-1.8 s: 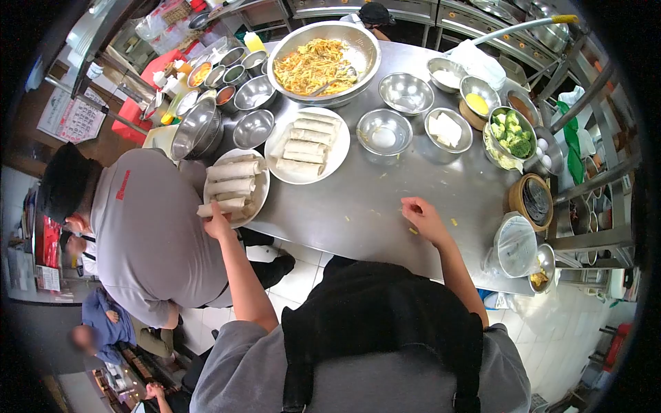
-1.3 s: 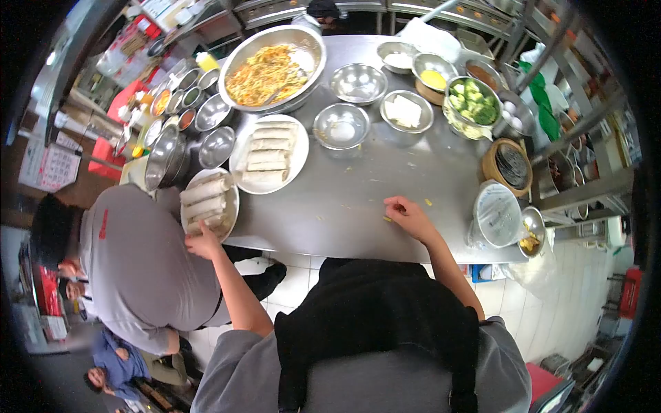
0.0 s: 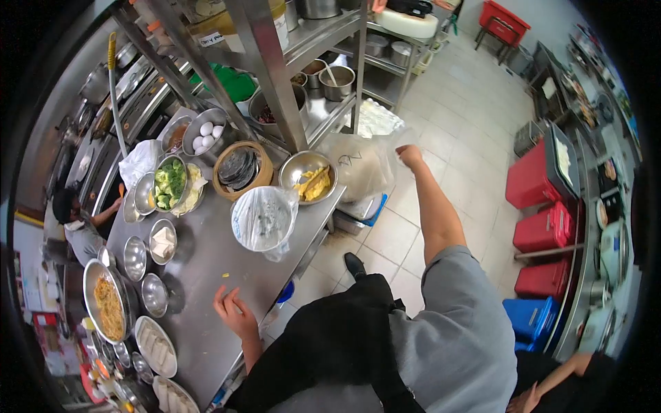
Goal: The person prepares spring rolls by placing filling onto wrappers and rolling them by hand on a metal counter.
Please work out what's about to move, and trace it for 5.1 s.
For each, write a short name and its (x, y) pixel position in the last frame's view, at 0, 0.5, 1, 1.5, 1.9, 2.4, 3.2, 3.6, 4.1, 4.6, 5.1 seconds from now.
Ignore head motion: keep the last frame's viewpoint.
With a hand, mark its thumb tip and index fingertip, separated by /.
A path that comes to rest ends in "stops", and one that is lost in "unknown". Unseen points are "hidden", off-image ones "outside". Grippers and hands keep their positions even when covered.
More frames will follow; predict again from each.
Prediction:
clear plastic bag of wrappers: (362, 163) (358, 166) (357, 167) (358, 163) (363, 164) (356, 180) stops
round spring roll wrapper: hidden hidden hidden hidden hidden (370, 131) (198, 327) (196, 329) (196, 336) (204, 324) (186, 268)
round spring roll wrapper: hidden hidden hidden hidden hidden hidden hidden hidden hidden (208, 346) (217, 373)
left hand: (235, 300)/(235, 290) (270, 275)/(273, 266) (279, 272)/(281, 262) (281, 279)/(283, 269) (281, 276)/(282, 265) (253, 290)/(249, 279) (181, 357)/(201, 331) (180, 348)/(194, 330) (185, 351)/(187, 337) (177, 372)/(178, 362) (186, 394)/(188, 390)
right hand: (397, 152)/(395, 151) (376, 156)/(378, 157) (372, 156)/(373, 156) (373, 150)/(375, 152) (381, 155)/(380, 153) (356, 144)/(357, 134) (197, 360)/(194, 351) (192, 349)/(192, 347) (185, 341)/(188, 339) (179, 298)/(181, 299) (170, 264)/(169, 260)

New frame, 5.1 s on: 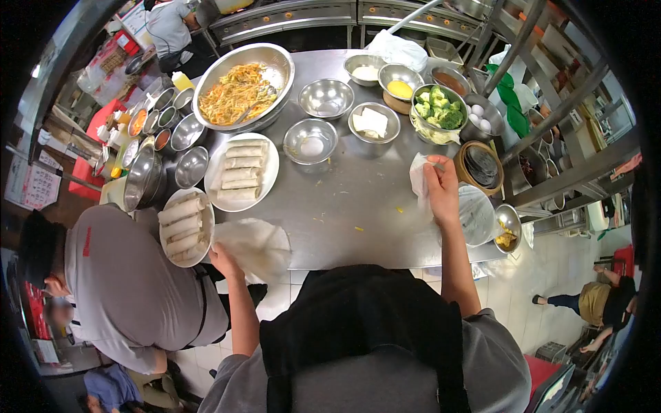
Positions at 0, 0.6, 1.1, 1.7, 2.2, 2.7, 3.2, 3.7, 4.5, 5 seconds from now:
round spring roll wrapper: (420, 181) (379, 204) (355, 191) (365, 201) (366, 209) stops
left hand: (218, 239)/(222, 237) (284, 230)/(269, 216) (329, 209)/(326, 194) (344, 225)/(331, 202) (315, 214)/(310, 203) (256, 149)/(254, 143) (256, 153)/(261, 138) (252, 152)/(253, 138) (233, 175)/(236, 160) (207, 198)/(205, 186)
right hand: (427, 166)/(428, 163) (403, 179)/(385, 170) (392, 191)/(392, 157) (398, 205)/(401, 183) (402, 219)/(401, 203) (409, 237)/(419, 223) (411, 239)/(420, 227) (411, 238)/(419, 227) stops

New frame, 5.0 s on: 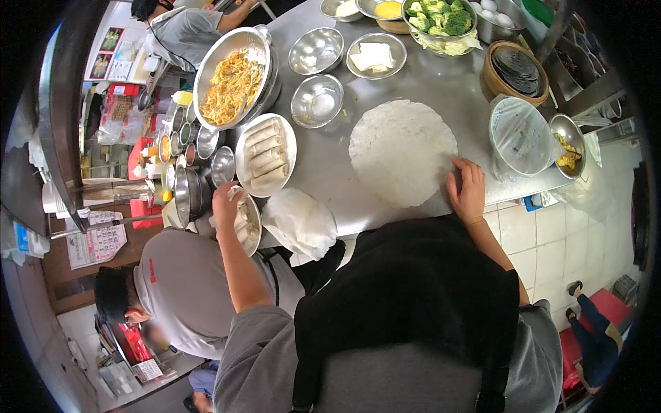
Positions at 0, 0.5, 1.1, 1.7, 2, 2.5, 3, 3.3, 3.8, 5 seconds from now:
left hand: (240, 193)/(235, 183) (244, 204)/(231, 195) (243, 201)/(233, 189) (242, 197)/(237, 188) (235, 195)/(231, 186) (232, 197)/(228, 186) (234, 193)/(230, 183) (231, 192)/(227, 184) (237, 195)/(231, 185) (217, 211)/(204, 200)

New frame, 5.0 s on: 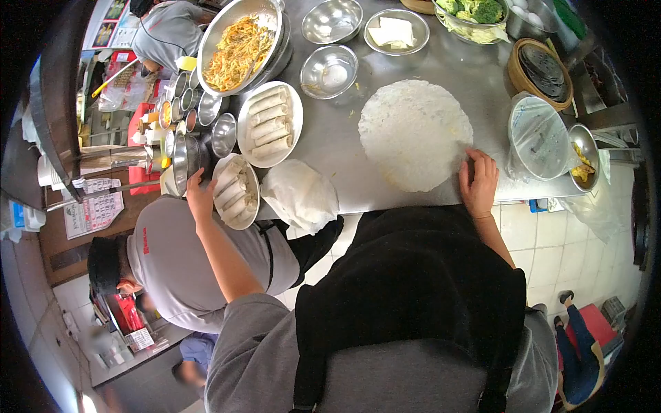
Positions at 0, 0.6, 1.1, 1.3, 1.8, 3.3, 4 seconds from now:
round spring roll wrapper: (415, 135) (414, 136) (411, 132) (406, 132) (397, 117) (374, 120) (374, 120)
metal spoon: hidden (244, 70) (244, 70) (244, 70) (244, 70) hidden (249, 21)
left hand: (214, 180)/(202, 168) (367, 153)/(353, 141) (388, 155)/(381, 141) (384, 154)/(382, 144) (353, 129)/(353, 114) (316, 175)/(314, 168) (262, 115)/(252, 110)
right hand: (466, 164)/(470, 151) (473, 151)/(477, 138) (460, 128)/(463, 121) (452, 124)/(450, 113) (450, 150)/(448, 127) (244, 82)/(245, 80) (258, 19)/(262, 18)

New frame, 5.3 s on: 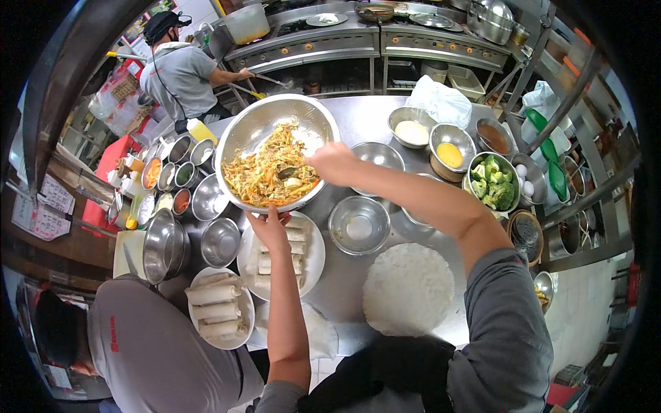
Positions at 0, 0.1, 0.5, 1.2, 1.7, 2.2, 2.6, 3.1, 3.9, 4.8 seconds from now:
metal spoon: (294, 170) (294, 167) (287, 150) (305, 153) (322, 168) (328, 167) (328, 167) (328, 167) (307, 152) (428, 278)
left hand: (272, 204)/(253, 201) (271, 204)/(253, 202) (272, 206)/(252, 203) (277, 227)/(254, 224) (390, 337)/(394, 327) (400, 291)/(394, 286) (385, 294)/(377, 279) (403, 305)/(411, 287) (380, 304)/(381, 292) (405, 303)/(410, 287)
right hand: (321, 162)/(309, 163) (323, 162)/(315, 162) (305, 153)/(306, 152) (317, 156)/(315, 152) (339, 188)/(335, 170) (432, 311)/(436, 298) (438, 295)/(442, 284) (408, 249)/(410, 243) (312, 156)/(312, 156) (444, 285)/(442, 279)

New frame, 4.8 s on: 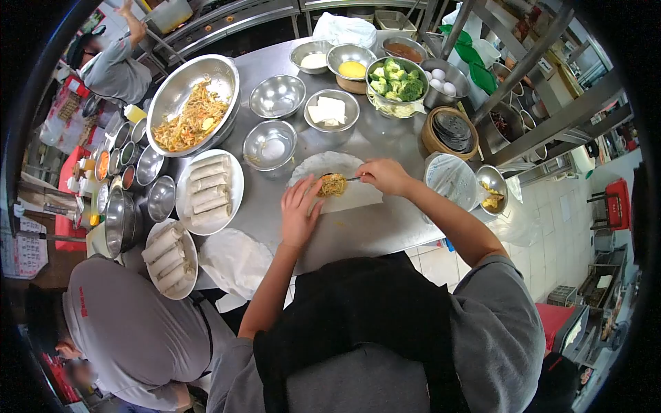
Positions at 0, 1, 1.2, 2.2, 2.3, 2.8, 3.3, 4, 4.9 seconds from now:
metal spoon: (346, 180) (269, 104) (218, 114) (249, 161) (249, 161) (249, 161) (249, 161) (202, 117) (221, 114)
right hand: (362, 180)/(359, 177) (301, 120)/(291, 113) (238, 116)/(230, 111) (341, 196)/(337, 183) (339, 197)/(338, 184) (344, 195)/(339, 186) (284, 159)/(277, 154) (235, 112)/(232, 111) (338, 186)/(337, 180)

